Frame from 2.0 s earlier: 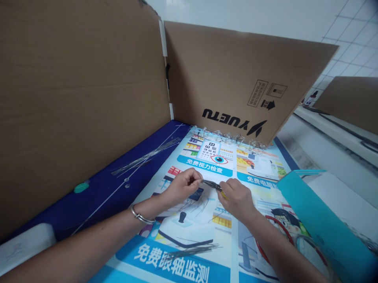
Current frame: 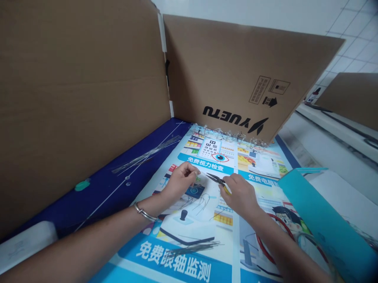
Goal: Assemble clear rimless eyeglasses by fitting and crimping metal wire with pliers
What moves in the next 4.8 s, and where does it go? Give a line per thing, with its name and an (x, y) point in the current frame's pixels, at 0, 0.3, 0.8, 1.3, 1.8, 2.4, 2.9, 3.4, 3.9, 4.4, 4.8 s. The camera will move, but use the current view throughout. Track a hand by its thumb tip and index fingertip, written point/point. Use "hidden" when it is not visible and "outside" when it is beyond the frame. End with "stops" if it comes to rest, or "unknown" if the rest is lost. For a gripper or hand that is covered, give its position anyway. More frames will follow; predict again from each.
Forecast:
yellow-handled pliers: (220, 182) (225, 198) (222, 198) (226, 194) (217, 200) (223, 195) (227, 186) (222, 184) (221, 182) (219, 184) (219, 186)
clear rimless eyeglasses with wire: (200, 179) (200, 180) (201, 182) (201, 182) (201, 180) (202, 182) (202, 184) (206, 186) (201, 180) (203, 184) (203, 184)
left hand: (197, 173)/(196, 174) (195, 174)/(194, 174) (197, 173)/(195, 174) (199, 172)/(197, 174) (197, 172)/(196, 173) (201, 176)/(202, 174) (203, 176)/(207, 171) (206, 184)/(210, 181) (200, 171)/(198, 176) (197, 169)/(195, 174) (198, 169)/(194, 174)
right hand: (223, 186)/(224, 183) (228, 202)/(233, 203) (224, 202)/(227, 200) (228, 198)/(232, 197) (220, 205)/(224, 203) (227, 200)/(228, 195) (231, 191)/(231, 186) (230, 186)/(229, 186) (225, 185)/(225, 178) (224, 187)/(223, 180) (224, 188)/(221, 182)

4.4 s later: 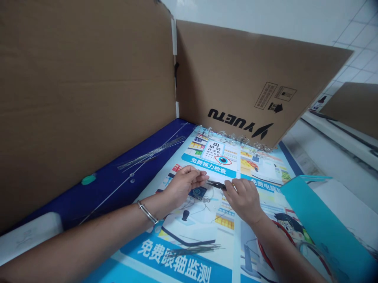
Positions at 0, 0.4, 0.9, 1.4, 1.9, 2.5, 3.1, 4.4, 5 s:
left hand: (201, 170)/(199, 175) (202, 170)/(198, 175) (203, 171)/(198, 176) (202, 170)/(199, 175) (203, 170)/(201, 175) (206, 173)/(203, 178) (207, 174)/(203, 179) (207, 178)/(204, 183) (208, 178)/(204, 184)
right hand: (227, 190)/(226, 183) (227, 191)/(224, 185) (227, 191)/(224, 186) (227, 192)/(223, 187) (224, 194)/(224, 192) (223, 196)/(222, 192) (223, 195)/(223, 192) (226, 193)/(221, 188) (225, 193)/(220, 188)

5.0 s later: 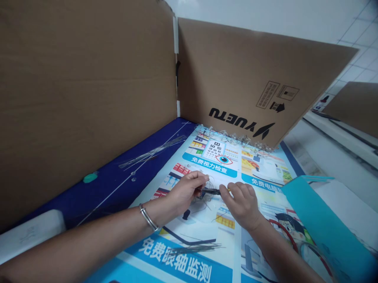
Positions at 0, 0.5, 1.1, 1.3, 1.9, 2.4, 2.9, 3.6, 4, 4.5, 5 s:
right hand: (226, 193)/(221, 188) (226, 193)/(221, 189) (226, 192)/(222, 188) (227, 192)/(221, 188) (227, 192)/(221, 188) (226, 193)/(222, 188) (226, 192)/(222, 188) (223, 194)/(221, 188) (221, 196)/(219, 189) (219, 198)/(218, 190) (218, 199)/(218, 194)

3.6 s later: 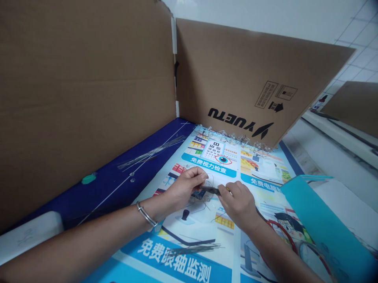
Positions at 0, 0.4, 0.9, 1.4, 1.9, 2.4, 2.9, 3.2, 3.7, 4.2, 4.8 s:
yellow-handled pliers: (217, 191) (216, 192) (216, 193) (216, 194) (216, 195) (226, 184) (221, 188) (223, 185) stops
clear rimless eyeglasses with wire: (206, 185) (206, 184) (207, 184) (207, 185) (207, 185) (206, 181) (206, 183) (205, 177) (206, 184) (205, 182) (206, 180)
left hand: (207, 175)/(204, 180) (208, 176)/(204, 180) (207, 177)/(205, 181) (208, 179)/(205, 182) (208, 180)/(206, 184) (204, 173)/(202, 177) (207, 179)/(206, 179) (203, 171)/(204, 173) (201, 185)/(206, 185) (201, 181)/(203, 184) (204, 174)/(206, 176)
right hand: (222, 194)/(220, 188) (221, 196)/(218, 189) (219, 198)/(217, 191) (217, 199)/(217, 194) (216, 200)/(216, 194) (223, 188)/(224, 181) (219, 192)/(219, 188) (221, 189)/(221, 186) stops

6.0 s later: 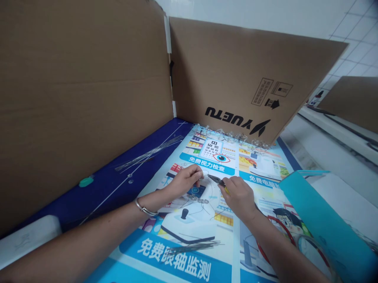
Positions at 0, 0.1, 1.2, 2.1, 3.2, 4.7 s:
yellow-handled pliers: (221, 182) (221, 182) (221, 182) (226, 178) (217, 187) (215, 188)
clear rimless eyeglasses with wire: (203, 180) (203, 180) (203, 188) (204, 185) stops
left hand: (202, 173)/(203, 178) (202, 172)/(203, 178) (205, 182)/(204, 186) (205, 178)/(204, 182) (205, 179)/(204, 182) (204, 177)/(201, 179)

